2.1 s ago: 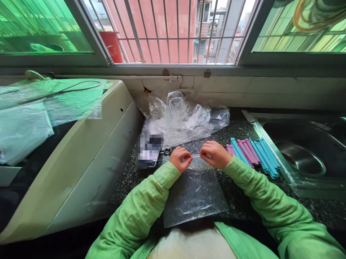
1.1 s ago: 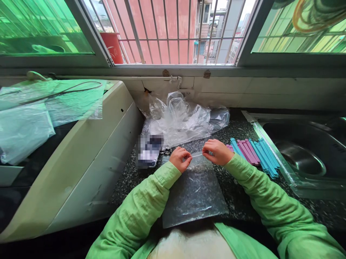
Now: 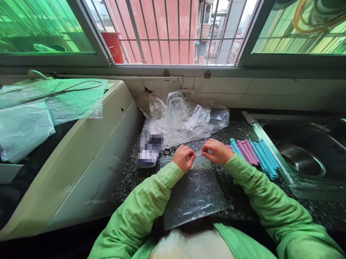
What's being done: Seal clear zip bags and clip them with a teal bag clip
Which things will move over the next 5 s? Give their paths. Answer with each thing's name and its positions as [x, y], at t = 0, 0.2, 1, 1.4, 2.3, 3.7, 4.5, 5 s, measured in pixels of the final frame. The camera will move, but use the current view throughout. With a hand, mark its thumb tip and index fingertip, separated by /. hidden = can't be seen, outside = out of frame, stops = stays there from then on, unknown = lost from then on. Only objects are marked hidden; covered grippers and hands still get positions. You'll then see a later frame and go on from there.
clear zip bag: [194, 191] [194, 190] [193, 189] [193, 187] [206, 188] [201, 182] [201, 177] [199, 176]
left hand: [195, 155]/[194, 158] [194, 154]/[193, 157] [197, 152]/[198, 154] [196, 150]/[196, 152] [194, 152]/[192, 156] [190, 151]/[187, 155] [188, 149]/[184, 154] [186, 148]/[182, 153]

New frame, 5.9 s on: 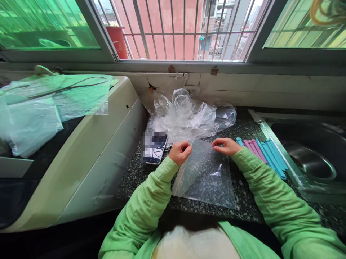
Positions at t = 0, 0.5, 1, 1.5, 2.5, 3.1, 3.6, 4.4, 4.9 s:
clear zip bag: [204, 173] [204, 171] [204, 171] [204, 171] [204, 171] [203, 172] [204, 174] [206, 178] [208, 181]
right hand: [213, 148]/[212, 148] [214, 146]/[214, 148] [217, 147]/[216, 147] [221, 147]/[219, 148] [218, 148]/[217, 148] [216, 148]/[217, 149] [216, 152]/[215, 150] [214, 155]/[215, 154] [210, 152]/[211, 154]

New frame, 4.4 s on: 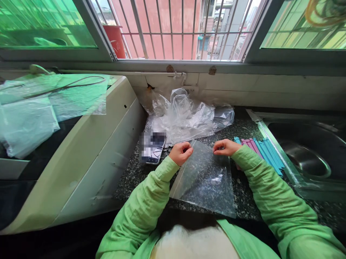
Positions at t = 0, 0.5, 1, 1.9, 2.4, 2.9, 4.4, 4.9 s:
clear zip bag: [204, 177] [206, 180] [207, 181] [206, 180] [206, 179] [205, 170] [206, 162] [203, 164]
left hand: [193, 149]/[188, 154] [195, 151]/[190, 155] [195, 150]/[191, 155] [197, 150]/[192, 154] [198, 150]/[192, 153] [193, 154]/[187, 155] [191, 149]/[188, 151] [187, 143]/[185, 147]
right hand: [213, 154]/[213, 154] [208, 151]/[209, 153] [209, 153]/[211, 154] [210, 153]/[208, 152] [207, 150]/[208, 152] [210, 145]/[211, 147] [212, 140]/[211, 142] [205, 150]/[202, 151]

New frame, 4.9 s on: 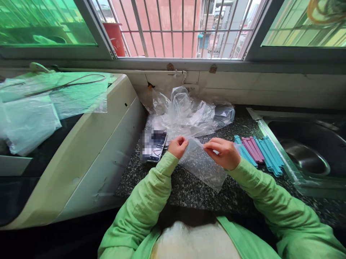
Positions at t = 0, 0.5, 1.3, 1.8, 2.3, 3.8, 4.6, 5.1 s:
clear zip bag: [203, 161] [216, 150] [214, 159] [216, 158] [217, 155] [216, 155] [214, 179] [214, 180]
left hand: [188, 141]/[186, 145] [189, 147]/[188, 148] [193, 147]/[190, 150] [190, 148]/[190, 150] [189, 148]/[190, 150] [191, 143]/[188, 147] [197, 155]/[191, 155] [195, 154]/[192, 155]
right hand: [206, 148]/[203, 149] [226, 126]/[223, 127] [205, 148]/[206, 150] [201, 151]/[203, 154] [196, 153]/[198, 155] [240, 156]/[238, 157] [206, 142]/[209, 150] [205, 145]/[209, 150]

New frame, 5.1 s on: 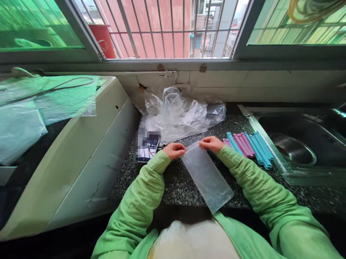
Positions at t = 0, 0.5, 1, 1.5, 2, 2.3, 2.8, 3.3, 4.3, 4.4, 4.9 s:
clear zip bag: [207, 176] [201, 177] [198, 172] [188, 177] [189, 178] [192, 178] [191, 179] stops
left hand: [188, 153]/[186, 153] [185, 147]/[182, 149] [186, 145]/[180, 147] [187, 144]/[181, 147] [188, 145]/[182, 148] [188, 146]/[184, 148] stops
right hand: [197, 143]/[201, 148] [198, 144]/[201, 147] [200, 140]/[201, 145] [203, 150]/[206, 152] [199, 150]/[202, 152] [200, 150]/[203, 151] [200, 150]/[202, 151] [196, 150]/[200, 150] stops

